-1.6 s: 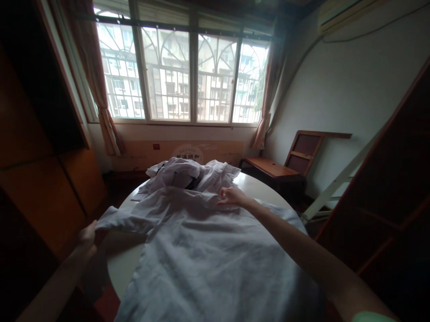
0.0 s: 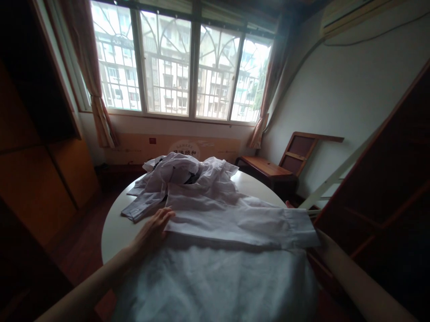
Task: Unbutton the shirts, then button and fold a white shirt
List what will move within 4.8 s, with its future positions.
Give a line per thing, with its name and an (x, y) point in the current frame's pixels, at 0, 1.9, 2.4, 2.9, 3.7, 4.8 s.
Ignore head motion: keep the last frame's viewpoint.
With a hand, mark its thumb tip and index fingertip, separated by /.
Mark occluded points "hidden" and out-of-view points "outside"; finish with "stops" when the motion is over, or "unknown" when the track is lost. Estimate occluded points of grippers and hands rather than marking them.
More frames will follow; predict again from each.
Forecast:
white shirt: (218, 255) (221, 265) stops
left hand: (164, 229)/(175, 217) (164, 211)/(165, 211) (171, 209)/(173, 212) (182, 195)/(184, 201) (179, 192)/(174, 194) (189, 222)/(189, 210)

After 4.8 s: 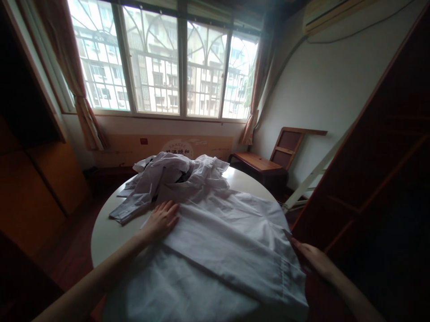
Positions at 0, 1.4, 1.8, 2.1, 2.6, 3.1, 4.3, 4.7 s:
left hand: (177, 218)/(177, 207) (160, 212)/(158, 204) (147, 213)/(147, 196) unknown
right hand: (291, 238)/(290, 252) (242, 236)/(233, 227) (252, 230)/(242, 222) (277, 228)/(265, 222) (271, 218)/(265, 219) (242, 189)/(251, 196) (236, 211)/(234, 202) (237, 209)/(235, 201)

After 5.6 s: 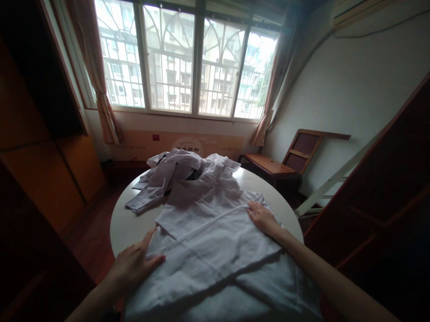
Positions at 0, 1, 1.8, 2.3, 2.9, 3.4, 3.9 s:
white shirt: (219, 255) (219, 251) (227, 255) (210, 236) (212, 218) (207, 219) (208, 221)
left hand: (160, 253)/(156, 228) (162, 255)/(172, 232) (138, 291)/(138, 293) (147, 170)/(142, 174) (178, 157)/(173, 149) (195, 255)/(205, 229) (154, 263)/(181, 248)
right hand: (249, 211)/(247, 204) (192, 185)/(191, 177) (227, 159)/(228, 161) (258, 161)/(258, 163) (268, 169)/(273, 168) (246, 253)/(236, 229) (281, 264)/(264, 252)

